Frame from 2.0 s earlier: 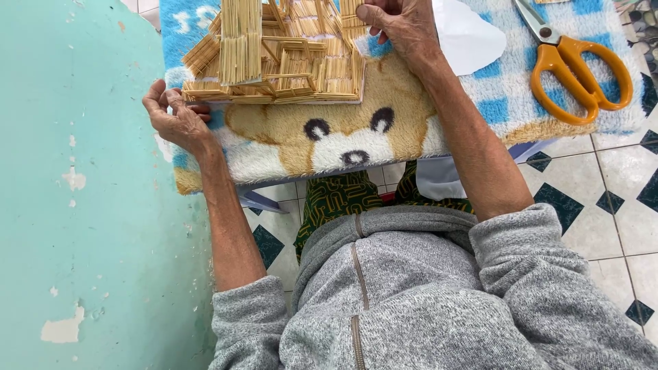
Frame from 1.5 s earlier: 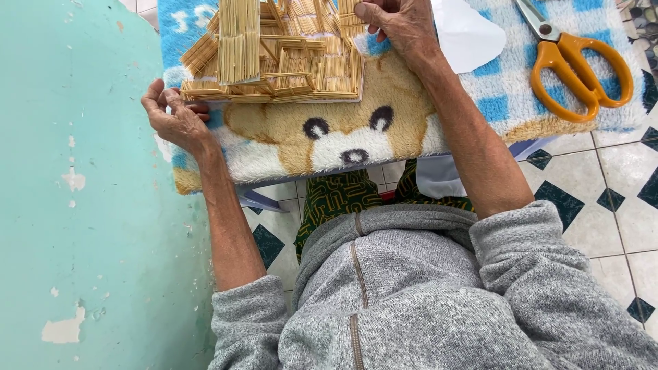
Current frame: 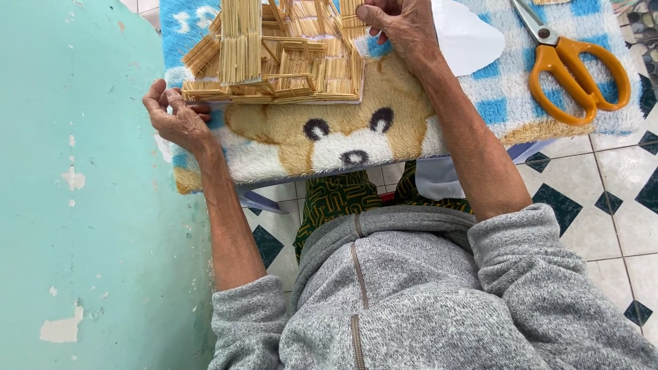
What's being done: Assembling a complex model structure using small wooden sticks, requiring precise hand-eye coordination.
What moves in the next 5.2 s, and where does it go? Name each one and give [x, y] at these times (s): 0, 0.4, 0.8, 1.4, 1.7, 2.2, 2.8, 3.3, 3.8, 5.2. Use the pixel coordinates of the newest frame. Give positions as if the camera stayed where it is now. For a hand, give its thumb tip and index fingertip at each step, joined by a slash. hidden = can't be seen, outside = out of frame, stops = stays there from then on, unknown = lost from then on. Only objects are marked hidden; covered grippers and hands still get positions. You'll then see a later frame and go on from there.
small wooden stick panel: [354, 18] [353, 19] [354, 20] [352, 20] [354, 19] [354, 20] [354, 20] [352, 21] [352, 21] [370, 13]
right hand: [361, 12]/[367, 11] [361, 11]/[367, 10] [360, 13]/[367, 15] [360, 14]/[366, 12] [360, 13]/[367, 12] [361, 14]/[366, 12] [360, 13]/[368, 12] [359, 14]/[367, 15] [359, 14]/[365, 16] outside/[391, 9]

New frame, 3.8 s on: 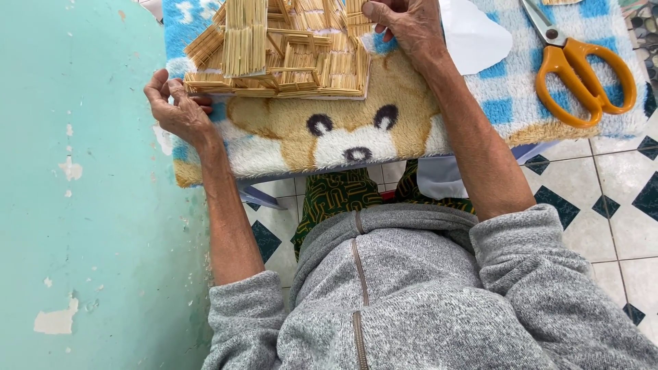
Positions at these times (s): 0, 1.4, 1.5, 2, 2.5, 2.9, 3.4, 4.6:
small wooden stick panel: [359, 15] [377, 8] [375, 10] [375, 11] [379, 15] [382, 16] [384, 20] hidden
right hand: [367, 8]/[373, 10] outside/[399, 4] outside/[393, 1] outside/[389, 3] outside/[388, 6] outside [367, 13]/[366, 15] [367, 13]/[364, 17]

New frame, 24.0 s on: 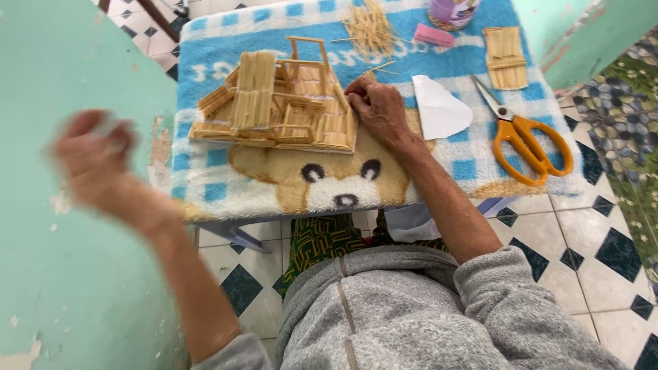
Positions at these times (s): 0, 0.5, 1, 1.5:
left hand: [97, 136]/[98, 124] [166, 126]/[171, 117] [176, 119]/[178, 116] [169, 123]/[180, 116]

